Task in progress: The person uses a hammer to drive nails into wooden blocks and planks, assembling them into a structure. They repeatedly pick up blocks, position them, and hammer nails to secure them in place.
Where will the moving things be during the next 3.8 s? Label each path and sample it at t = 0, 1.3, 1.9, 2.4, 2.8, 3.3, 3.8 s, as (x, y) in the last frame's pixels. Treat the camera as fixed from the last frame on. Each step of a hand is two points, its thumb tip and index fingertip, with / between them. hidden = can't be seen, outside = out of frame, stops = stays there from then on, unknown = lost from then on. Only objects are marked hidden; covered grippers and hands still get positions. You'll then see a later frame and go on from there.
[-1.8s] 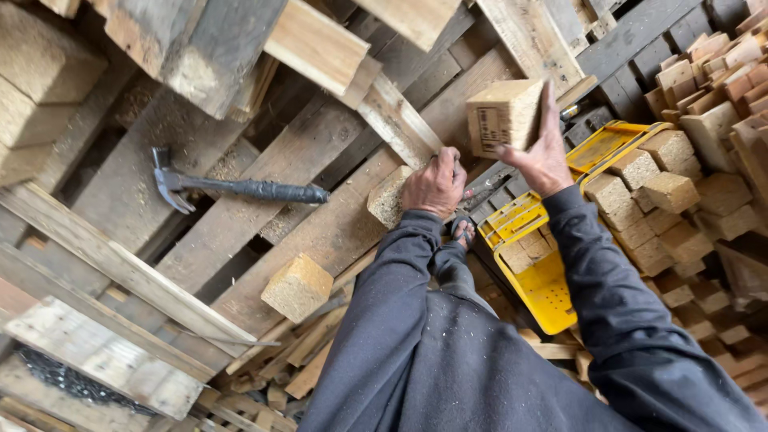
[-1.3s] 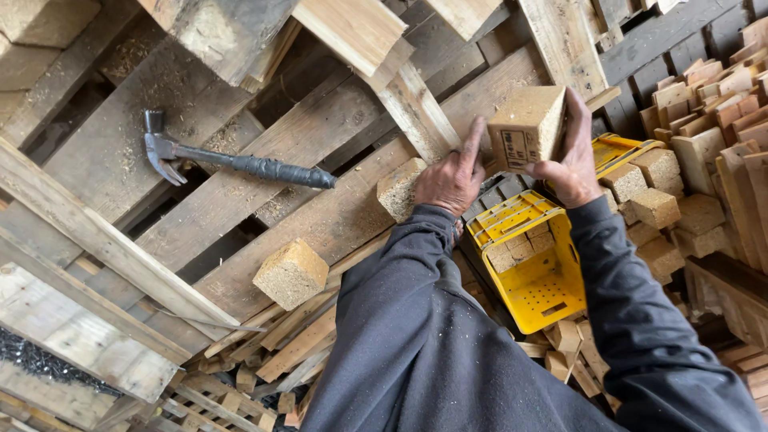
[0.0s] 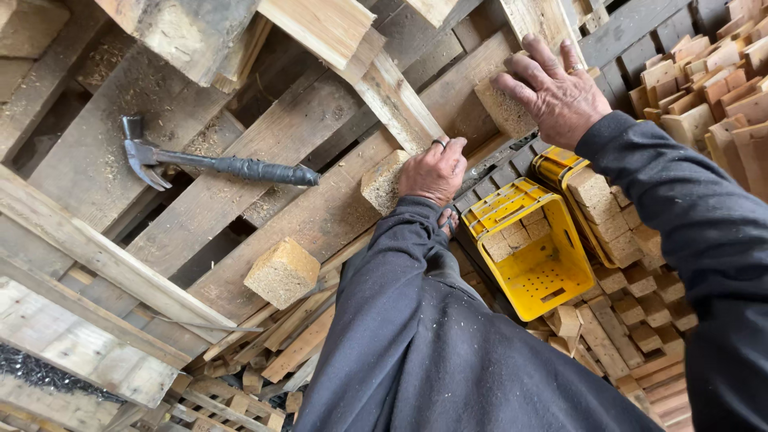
weathered grey wooden plank: (202, 29) outside (448, 190) (415, 178) (427, 179) (443, 167) (433, 167)
left hand: (459, 153)/(462, 142) outside (336, 325)/(271, 320) (282, 313)/(247, 287) (479, 171)/(450, 107) (524, 136)/(488, 77) (520, 145)/(489, 85)
right hand: (545, 113)/(494, 75) (375, 122)/(366, 104) (494, 139)/(481, 138) (440, 179)/(443, 192) (490, 161)/(564, 115) (475, 154)/(545, 99) (479, 144)/(538, 100)

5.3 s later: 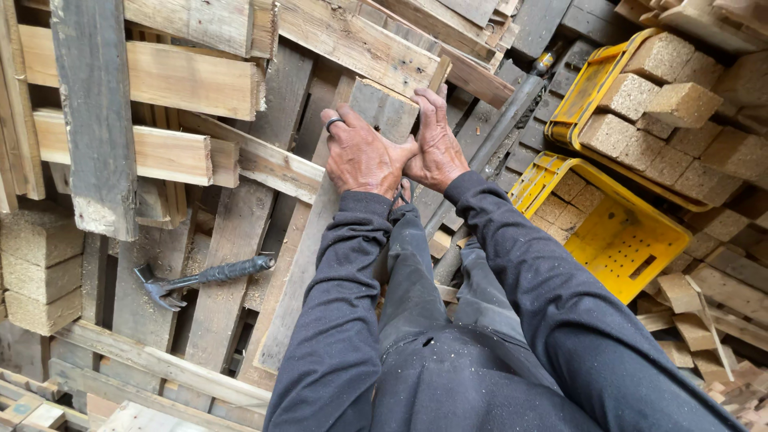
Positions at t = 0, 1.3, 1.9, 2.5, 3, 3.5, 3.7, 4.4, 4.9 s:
claw hammer with black wrapped handle: (202, 277) (202, 277) (202, 277) (202, 252) (180, 271) (475, 266) (459, 271) (411, 263) (406, 270)
handful of metal nails: hidden (313, 176) (369, 288) (200, 336) (238, 340) (365, 115) (406, 86) (408, 97) (407, 98)
left hand: (422, 134)/(344, 111) (297, 156)/(306, 161) (345, 280)/(348, 268) (181, 331)/(189, 322) (219, 328)/(233, 317) (374, 119)/(376, 115) (405, 83)/(403, 74) (409, 99)/(395, 97) (410, 101)/(396, 96)
right hand: (395, 150)/(412, 91) (422, 161)/(439, 92) (464, 267)/(456, 261) (252, 248)/(229, 228) (241, 276)/(242, 255) (450, 294)/(452, 301) (437, 294)/(437, 303) (389, 286)/(391, 295) (387, 293)/(387, 303)

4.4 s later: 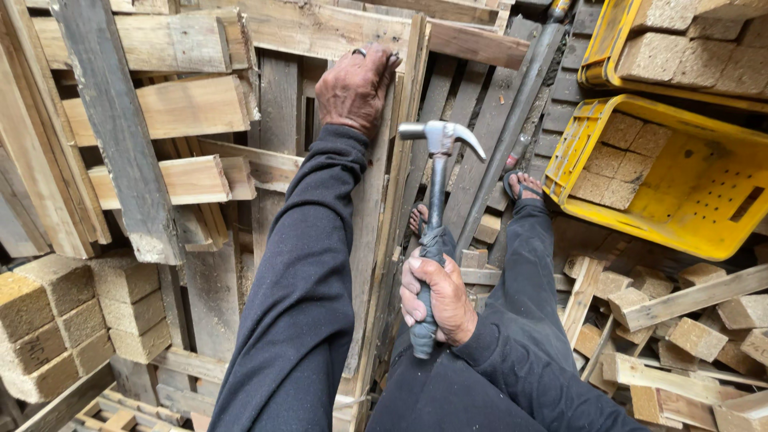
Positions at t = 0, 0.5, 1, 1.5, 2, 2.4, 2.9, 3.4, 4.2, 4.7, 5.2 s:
claw hammer with black wrapped handle: (433, 230) (431, 240) (416, 259) (490, 222) (468, 155) (494, 145) (532, 119) (723, 192) (511, 45) (478, 122) (464, 143)
handful of metal nails: (394, 59) (392, 59) (393, 61) (341, 39) (366, 78) (383, 76) (343, 77) (331, 80) (325, 66) (323, 73) (343, 90)
left hand: (395, 61)/(382, 64) (395, 61)/(381, 62) (395, 65)/(383, 63) (353, 42)/(351, 38) (376, 72)/(368, 63) (388, 69)/(382, 52) (345, 68)/(351, 63) (332, 72)/(338, 70) (326, 62)/(316, 46) (318, 56)/(322, 54) (354, 83)/(344, 74)
right hand: (413, 259)/(418, 269) (414, 268)/(417, 279) (398, 286)/(402, 294) (468, 266)/(474, 264) (462, 195)/(470, 191) (481, 189)/(488, 185) (480, 181)/(491, 170) (594, 248)/(531, 154) (523, 122)/(530, 121) (488, 169)/(500, 172) (472, 183)/(475, 180)

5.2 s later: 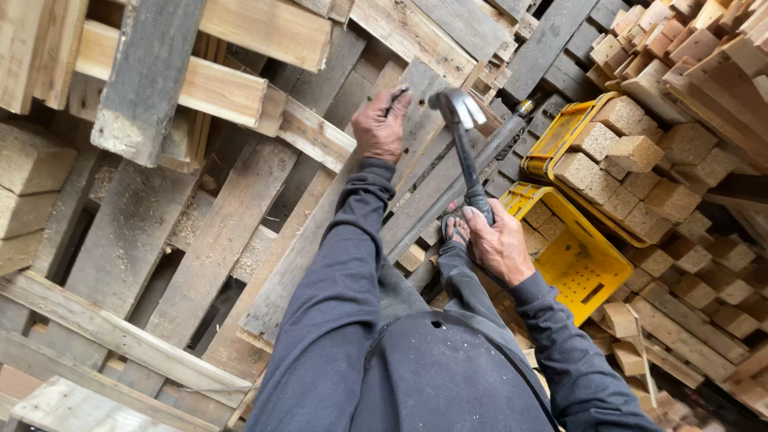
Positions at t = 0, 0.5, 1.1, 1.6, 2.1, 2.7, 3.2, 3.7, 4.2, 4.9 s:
weathered grey wooden plank: (332, 206) (332, 206) (332, 206) (332, 206) (332, 206) (332, 206) (332, 206) (332, 206) (355, 202) (350, 206)
claw hammer with black wrapped handle: (472, 180) (498, 151) (664, 126) (723, 129) (518, 140) (446, 215) (281, 170) (292, 171) stops
handful of metal nails: (395, 96) (395, 107) (362, 98) (359, 93) (358, 87) hidden hidden hidden hidden hidden
left hand: (408, 96)/(402, 85) (402, 95)/(398, 83) (367, 89)/(371, 95) (365, 86)/(369, 94) (361, 76)/(364, 80) (271, 154)/(290, 161) (283, 231)/(294, 242) (361, 252)/(303, 210) (361, 245)/(302, 207) (367, 240)/(309, 212)
right hand: (468, 211)/(467, 211) (495, 198)/(495, 193) (656, 145)/(608, 126) (688, 125)/(653, 137) (505, 189)/(507, 201) (450, 251)/(459, 253) (316, 194)/(318, 163) (394, 229)/(407, 208) (359, 239)/(380, 198) (351, 237)/(381, 198)

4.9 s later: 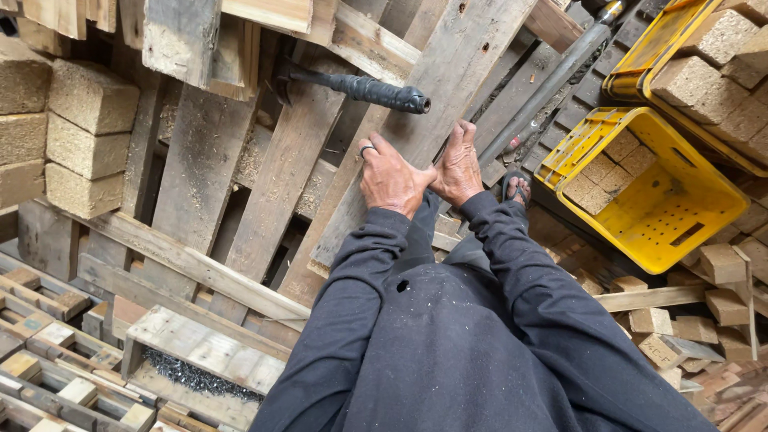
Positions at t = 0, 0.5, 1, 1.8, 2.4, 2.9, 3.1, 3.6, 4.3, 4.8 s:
claw hammer with black wrapped handle: (350, 86) (350, 86) (350, 76) (388, 79) (568, 190) (507, 171) (524, 177) (562, 166) outside (755, 217)
handful of metal nails: hidden hidden (358, 166) (346, 198) (394, 158) (420, 118) (426, 114) (419, 118) (375, 110) (375, 98)
left hand: (435, 165)/(370, 135) (441, 158)/(370, 124) (346, 160)/(346, 148) (326, 181)/(339, 183) (405, 153)/(404, 147) (430, 116)/(425, 108) (434, 115)/(429, 107) (422, 112)/(417, 104) (377, 106)/(380, 96) (382, 95)/(369, 75)
right hand: (415, 164)/(449, 115) (424, 166)/(457, 109) (409, 106)/(405, 71) (425, 125)/(439, 107) (563, 238)/(566, 242) (503, 210)/(507, 214) (516, 223)/(519, 225) (537, 229)/(536, 222) (556, 191)/(558, 186) (579, 230)/(561, 197)

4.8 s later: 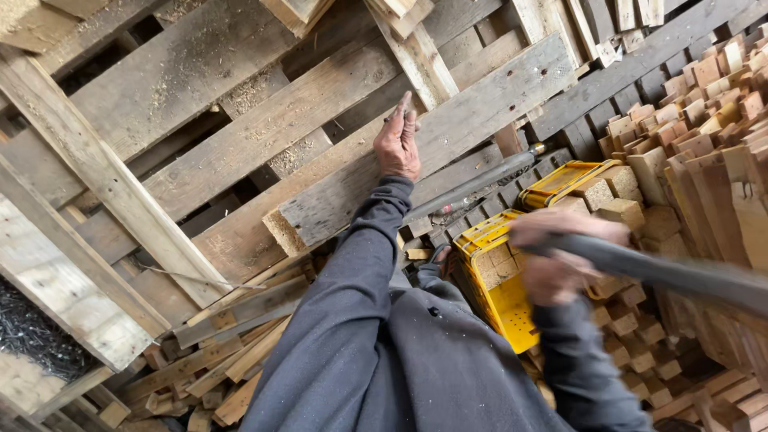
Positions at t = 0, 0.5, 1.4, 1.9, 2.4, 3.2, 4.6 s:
claw hammer with black wrapped handle: (654, 270) (479, 204) (464, 222) (454, 222) (458, 226) (458, 213) (648, 256)
handful of metal nails: (403, 113) (389, 113) (390, 183) (377, 183) (394, 140) (407, 153) (373, 135)
left hand: (411, 113)/(407, 94) (397, 103)/(401, 109) (381, 161)/(390, 161) (379, 159)/(381, 167) (406, 142)/(405, 137) (415, 151)/(415, 146) (376, 129)/(380, 127)
right hand: (554, 252)/(536, 233) (467, 227)/(463, 231) (453, 244)/(450, 255) (444, 248)/(443, 260) (444, 253)/(443, 259) (456, 241)/(456, 245) (557, 220)/(548, 218)

